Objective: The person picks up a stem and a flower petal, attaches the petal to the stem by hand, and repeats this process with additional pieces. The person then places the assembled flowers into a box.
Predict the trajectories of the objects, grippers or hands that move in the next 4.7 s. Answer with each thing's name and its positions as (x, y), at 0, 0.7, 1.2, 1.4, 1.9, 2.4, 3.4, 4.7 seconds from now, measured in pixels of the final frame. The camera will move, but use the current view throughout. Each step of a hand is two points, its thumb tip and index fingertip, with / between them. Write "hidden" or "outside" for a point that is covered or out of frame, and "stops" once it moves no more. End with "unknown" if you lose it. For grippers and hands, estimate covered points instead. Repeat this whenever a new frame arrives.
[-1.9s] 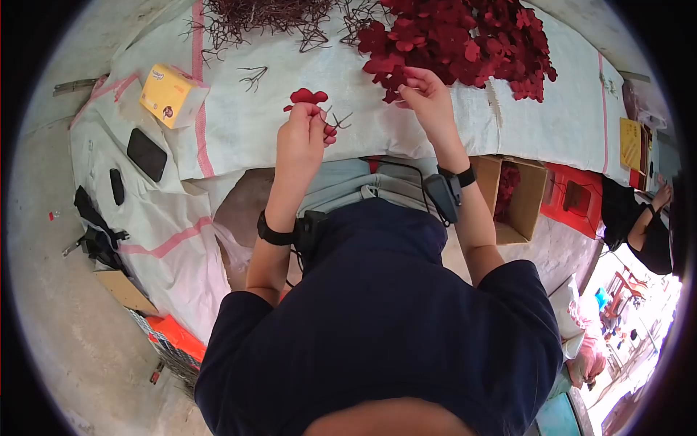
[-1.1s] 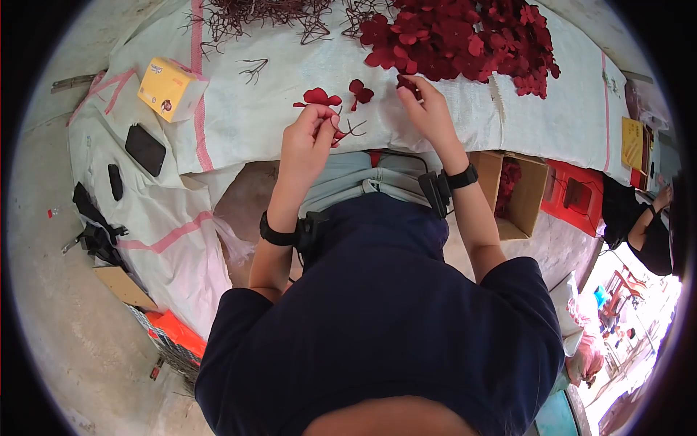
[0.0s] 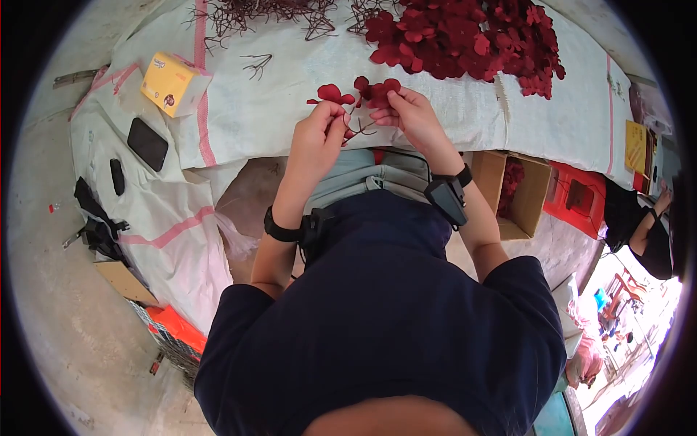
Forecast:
red fabric petal: (382, 94) (369, 97) (361, 106) (363, 110) (360, 104) (361, 111) (360, 112) (366, 106)
right hand: (385, 94)/(374, 91) (377, 98)/(370, 96) (363, 108)/(358, 110) (365, 106)/(362, 107) (367, 108)/(365, 107) (366, 111)/(364, 108) (367, 112)/(367, 109) (370, 110)/(370, 105)

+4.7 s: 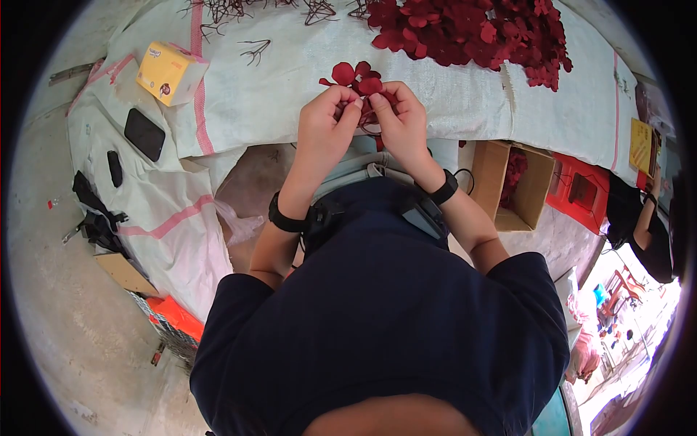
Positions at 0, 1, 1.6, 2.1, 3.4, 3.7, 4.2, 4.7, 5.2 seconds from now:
branched stem with red petals: (356, 94) (359, 93) (352, 90) (356, 91) (353, 124) (348, 107) (342, 95) (350, 104) (352, 106)
red fabric petal: (368, 92) (371, 95) (371, 87) (373, 93) (363, 115) (351, 97) (342, 86) (351, 92) hidden
red fabric petal: hidden hidden hidden hidden (423, 46) (428, 53) (432, 85) (393, 82) (362, 99)
left hand: (357, 103)/(357, 103) (360, 105)/(362, 103) (359, 98)/(357, 98) (360, 101)/(359, 102) (328, 100)/(341, 104) (325, 100)/(334, 110) (323, 92)/(330, 100) (335, 97)/(340, 103) (346, 104)/(350, 107)

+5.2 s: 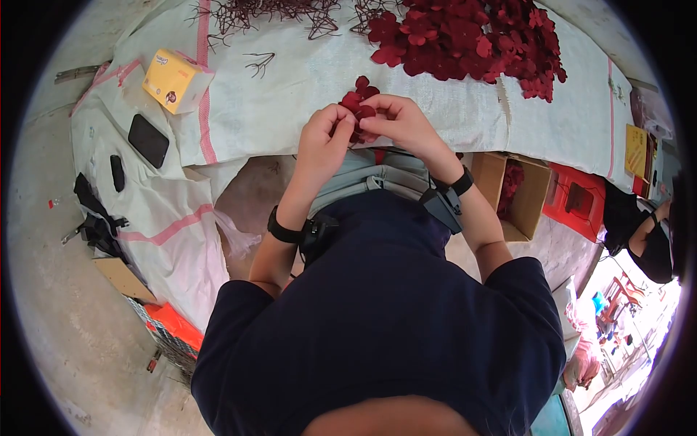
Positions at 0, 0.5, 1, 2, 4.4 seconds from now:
branched stem with red petals: (353, 120) (357, 124) (357, 125) (362, 132) (361, 130)
right hand: (366, 115)/(358, 112) (376, 102)/(368, 104) (369, 112)/(359, 110) (370, 107)/(372, 106) (366, 109)/(367, 109)

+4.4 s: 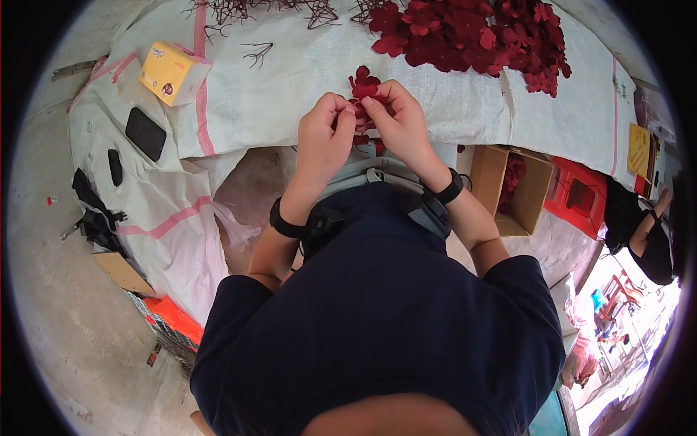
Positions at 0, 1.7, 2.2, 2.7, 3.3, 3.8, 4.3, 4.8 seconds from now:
branched stem with red petals: (362, 121) (367, 120) (363, 117) (365, 119) (364, 121) (342, 113) (325, 105) (347, 107)
red fabric petal: (363, 72) (363, 72) (363, 72) (363, 72) (363, 72) (363, 72) (358, 73) (367, 94)
red fabric petal: (363, 93) (367, 102) (366, 92) (363, 102) (360, 102) (340, 99) (313, 86) (333, 88)
left hand: (350, 109)/(350, 113) (361, 108)/(361, 111) (357, 105)/(355, 106) (357, 108)/(357, 108) (355, 109)/(356, 109) (337, 119)/(330, 113) (313, 105)/(310, 101) (337, 105)/(334, 101)
right hand: (366, 99)/(368, 99) (373, 102)/(375, 99) (370, 98)/(370, 94) (370, 101)/(370, 97) (367, 104)/(366, 100) (356, 101)/(353, 98) (369, 79)/(365, 66) (372, 88)/(363, 81)

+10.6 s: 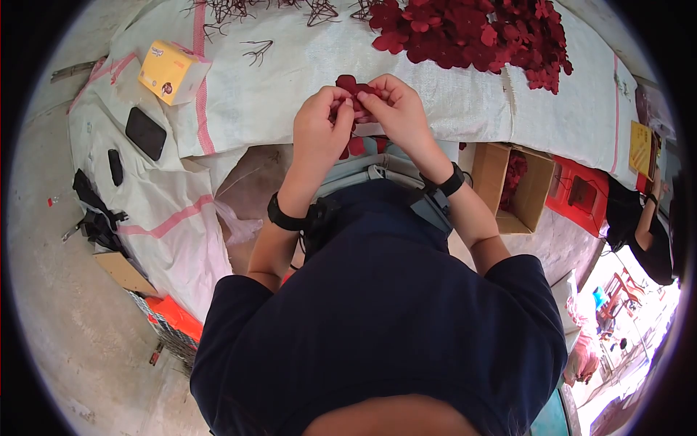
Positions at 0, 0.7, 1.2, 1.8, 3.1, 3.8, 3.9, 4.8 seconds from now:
branched stem with red petals: (355, 123) (356, 119) (357, 118) (360, 115) (345, 95) (336, 101) (330, 107) (344, 98)
red fabric petal: (355, 89) (353, 87) (352, 88) (356, 86) (343, 75) (320, 81) (312, 84) (327, 79)
red fabric petal: (389, 43) (389, 43) (389, 43) (389, 43) (389, 43) (389, 43) (389, 43) (377, 81)
left hand: (347, 104)/(347, 103) (348, 97)/(347, 96) (347, 98)/(345, 97) (350, 98)/(350, 97) (341, 95)/(332, 91) (333, 99)/(333, 92) (321, 102)/(321, 96) (329, 94)/(330, 92)
right hand: (361, 95)/(359, 92) (360, 91)/(362, 89) (358, 96)/(360, 90) (366, 89)/(362, 88) (349, 97)/(348, 94) (348, 83)/(348, 82) (369, 59)/(372, 58) (386, 82)/(383, 78)

